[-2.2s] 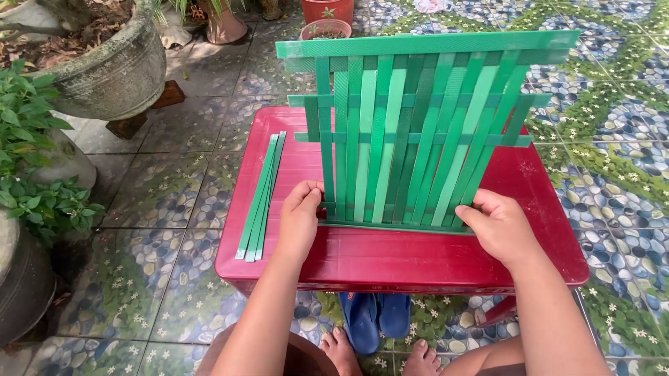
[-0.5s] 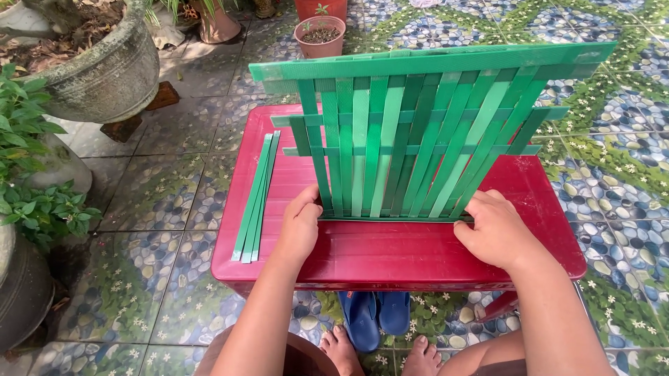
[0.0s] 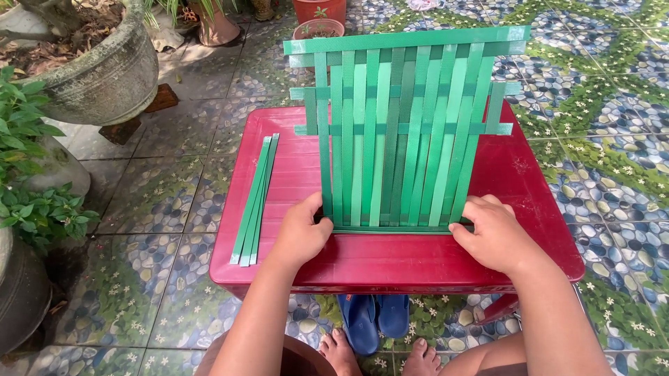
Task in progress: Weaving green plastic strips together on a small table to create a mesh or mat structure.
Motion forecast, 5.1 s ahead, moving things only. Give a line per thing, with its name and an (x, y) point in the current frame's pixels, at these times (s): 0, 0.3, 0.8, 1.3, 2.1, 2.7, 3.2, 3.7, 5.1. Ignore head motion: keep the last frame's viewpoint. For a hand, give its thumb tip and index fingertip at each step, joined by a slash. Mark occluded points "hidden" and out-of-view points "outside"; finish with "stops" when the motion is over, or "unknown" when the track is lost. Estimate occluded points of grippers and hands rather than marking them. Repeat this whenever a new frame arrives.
woven green plastic strip panel: (399, 141) (399, 150) (399, 166) (400, 171) (403, 159) (400, 153) (402, 151) (403, 154) (405, 159)
left hand: (324, 222)/(343, 203) (329, 222)/(343, 208) (326, 225)/(333, 207) (316, 174)/(305, 155) (293, 151)/(294, 158) (298, 158)/(299, 168) (303, 169)/(303, 173) (300, 126)/(268, 102) (288, 128)/(281, 106)
right hand: (457, 226)/(448, 218) (460, 226)/(449, 219) (462, 228)/(452, 220) (457, 203)/(450, 192) (521, 161)/(529, 151) (501, 169)/(505, 162) (492, 176)/(491, 175) (517, 154)/(518, 132) (545, 128)/(537, 117)

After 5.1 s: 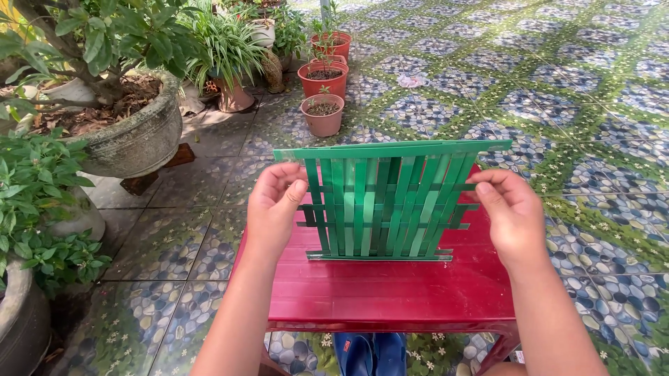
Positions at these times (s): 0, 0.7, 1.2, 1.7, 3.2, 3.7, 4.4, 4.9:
woven green plastic strip panel: (385, 207) (386, 204) (389, 205) (395, 208) (390, 210) (387, 207) (393, 202) (400, 201)
left hand: (303, 184)/(297, 169) (297, 151)/(299, 150) (353, 161)/(356, 136) (410, 165)/(404, 147) (414, 177)/(397, 157) (368, 181)/(346, 124) (344, 180)/(347, 160) (407, 174)/(405, 149)
right hand: (481, 187)/(475, 179) (511, 141)/(517, 111) (491, 153)/(488, 141) (496, 145)/(494, 134) (492, 142)/(490, 135) (491, 159)/(493, 147) (486, 169)/(492, 155) (484, 170)/(491, 155)

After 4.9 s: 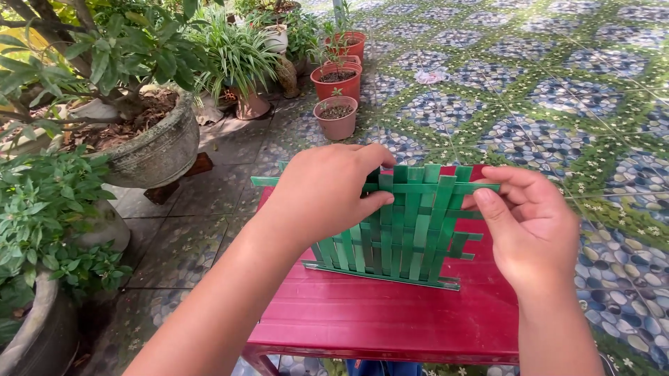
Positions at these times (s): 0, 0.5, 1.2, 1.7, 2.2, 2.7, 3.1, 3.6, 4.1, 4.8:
left hand: (387, 197)/(385, 168) (367, 186)/(387, 170) (368, 180)/(384, 158) (378, 187)/(382, 165) (378, 182)/(375, 159) (380, 182)/(382, 167) (380, 182)/(374, 179) (385, 176)/(383, 163) (386, 185)/(367, 180) (393, 181)/(380, 178)
right hand: (478, 191)/(487, 172) (475, 190)/(484, 158) (453, 197)/(483, 160) (449, 200)/(465, 169) (423, 203)/(433, 184) (421, 203)/(431, 188) (419, 207)/(433, 189) (419, 207)/(431, 190) (421, 205)/(431, 191) (411, 202)/(426, 197)

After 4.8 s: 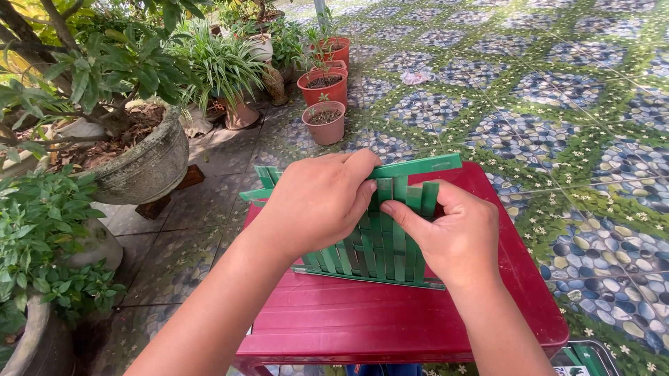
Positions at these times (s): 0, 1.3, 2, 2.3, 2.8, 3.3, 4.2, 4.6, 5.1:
left hand: (368, 185)/(355, 183) (366, 178)/(361, 171) (367, 178)/(366, 166) (369, 183)/(361, 179) (372, 185)/(359, 188) (393, 188)/(379, 187) (395, 188)/(377, 191) (398, 185)/(378, 190) (408, 184)/(392, 185)
right hand: (389, 205)/(404, 199) (391, 203)/(402, 199) (390, 202)/(401, 197) (391, 204)/(402, 196) (399, 200)/(403, 193) (401, 199)/(424, 224) (400, 198)/(434, 228) (419, 195)/(438, 230) (418, 197)/(432, 229)

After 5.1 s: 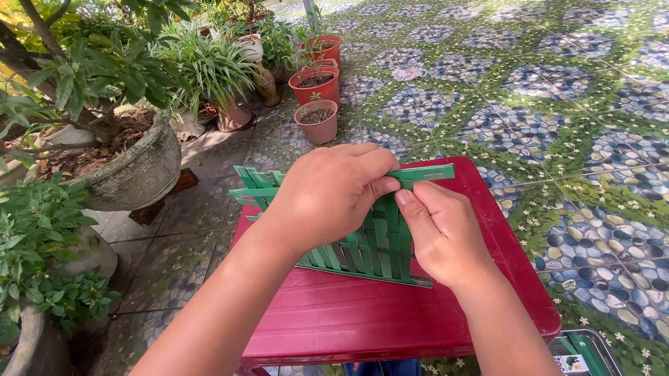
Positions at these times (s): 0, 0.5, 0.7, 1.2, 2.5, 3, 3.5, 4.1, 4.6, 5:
woven green plastic strip panel: (351, 232) (352, 231) (351, 230) (351, 230) (320, 235) (314, 236) (319, 232) (340, 227) (342, 216) (345, 213)
left hand: (391, 181)/(375, 182) (390, 181)/(372, 184) (391, 181)/(380, 182) (386, 187)/(375, 190) (221, 239)/(212, 211) (203, 232)/(215, 216) (220, 227)/(231, 223) (268, 246)/(264, 242) (282, 250)/(276, 243) (294, 264)/(284, 265)
right hand: (403, 194)/(418, 225) (402, 195)/(416, 225) (401, 194)/(420, 224) (399, 198)/(428, 230) (421, 201)/(424, 191) (428, 202)/(429, 194) (425, 200)/(426, 191) (410, 240)/(408, 240) (398, 246)/(397, 233) (398, 251)/(399, 234)

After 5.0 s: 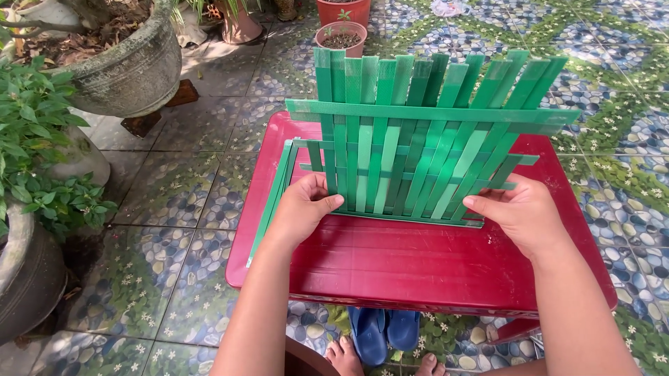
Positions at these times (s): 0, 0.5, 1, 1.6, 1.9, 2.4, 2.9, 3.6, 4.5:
woven green plastic strip panel: (412, 149) (409, 173) (414, 145) (413, 167) (420, 165) (420, 152) (419, 158) (419, 170) (423, 138)
left hand: (339, 199)/(330, 199) (353, 205)/(344, 183) (354, 202)/(347, 192) (359, 207)/(350, 194) (367, 206)/(360, 192) (364, 204)/(352, 196) (373, 208)/(363, 193) (333, 185)/(323, 170) (335, 168)/(330, 170)
right hand: (468, 202)/(470, 183) (455, 218)/(465, 183) (457, 202)/(458, 186) (451, 213)/(457, 195) (457, 213)/(463, 193) (456, 204)/(463, 186) (450, 216)/(457, 200) (468, 201)/(472, 184) (498, 167)/(502, 165)

